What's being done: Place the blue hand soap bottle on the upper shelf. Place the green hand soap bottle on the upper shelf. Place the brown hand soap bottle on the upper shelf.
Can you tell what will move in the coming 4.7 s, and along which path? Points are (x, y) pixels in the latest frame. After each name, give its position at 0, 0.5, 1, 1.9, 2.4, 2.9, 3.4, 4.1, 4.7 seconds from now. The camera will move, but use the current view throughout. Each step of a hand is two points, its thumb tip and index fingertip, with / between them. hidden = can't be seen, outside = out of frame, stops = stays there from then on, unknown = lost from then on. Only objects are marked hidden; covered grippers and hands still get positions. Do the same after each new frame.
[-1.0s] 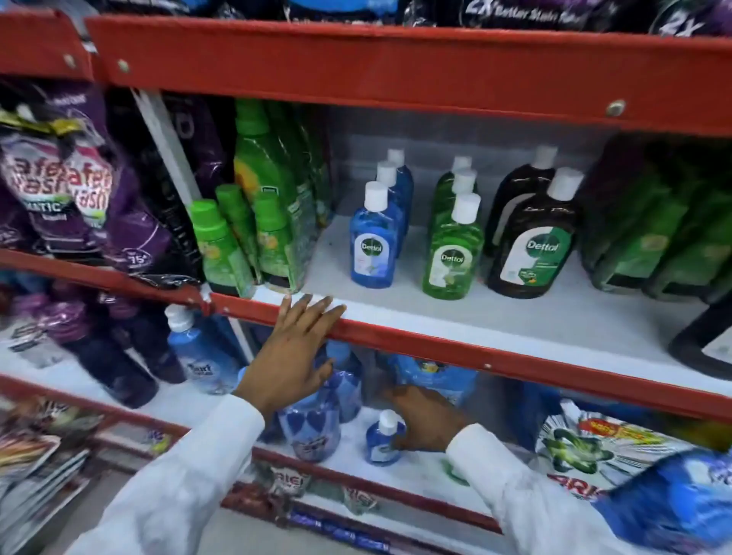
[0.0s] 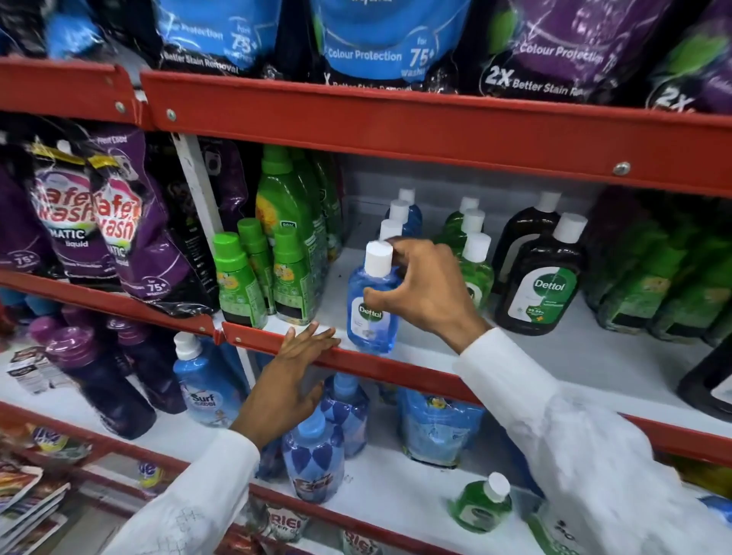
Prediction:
green Dettol bottle: (483, 506) (483, 506) (501, 505) (525, 342) (469, 317) stops
brown Dettol bottle: (711, 381) (711, 381) (711, 381) (711, 381) (711, 381) (711, 381) outside (573, 324) (556, 325)
left hand: (320, 383)/(339, 336) (352, 389)/(358, 346) (405, 393)/(411, 359) (410, 396)/(411, 361) (409, 401)/(414, 362) (494, 420)/(493, 383) (499, 416)/(489, 385) (512, 407)/(499, 378) (527, 357)/(505, 337)
right hand: (368, 294)/(380, 275) (380, 300)/(392, 250) (493, 488)/(478, 446) (517, 343)/(524, 289) (459, 314)/(464, 262) (658, 350)/outside (694, 357)/outside (516, 331)/(600, 312) (564, 367)/(575, 338)

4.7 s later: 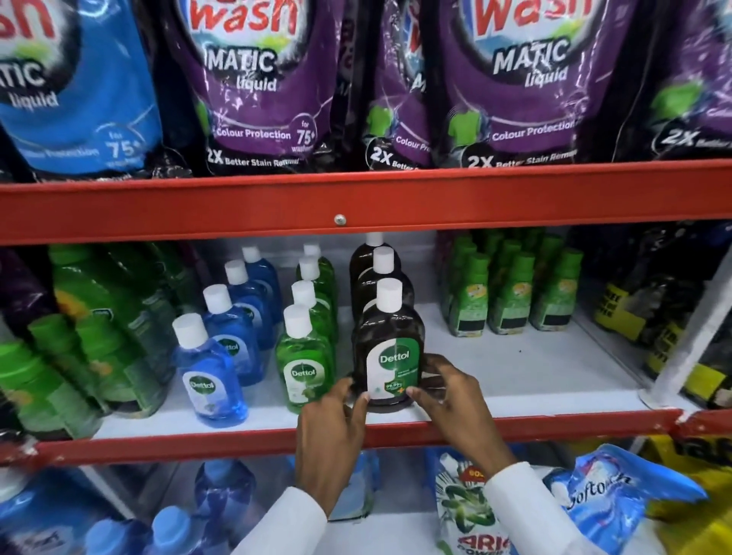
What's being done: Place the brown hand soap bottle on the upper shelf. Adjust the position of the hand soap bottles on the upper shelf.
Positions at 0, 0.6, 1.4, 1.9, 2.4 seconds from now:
blue Dettol bottle: (207, 378) (207, 378) (207, 378) (207, 378) (227, 381)
left hand: (369, 390)/(352, 373) (322, 410)/(319, 394) (296, 396)/(289, 379) (237, 417)/(236, 399) (214, 414)/(205, 390)
right hand: (408, 388)/(414, 358) (425, 386)/(438, 372) (322, 395)/(322, 379) (321, 402)/(327, 383) (236, 408)/(241, 385)

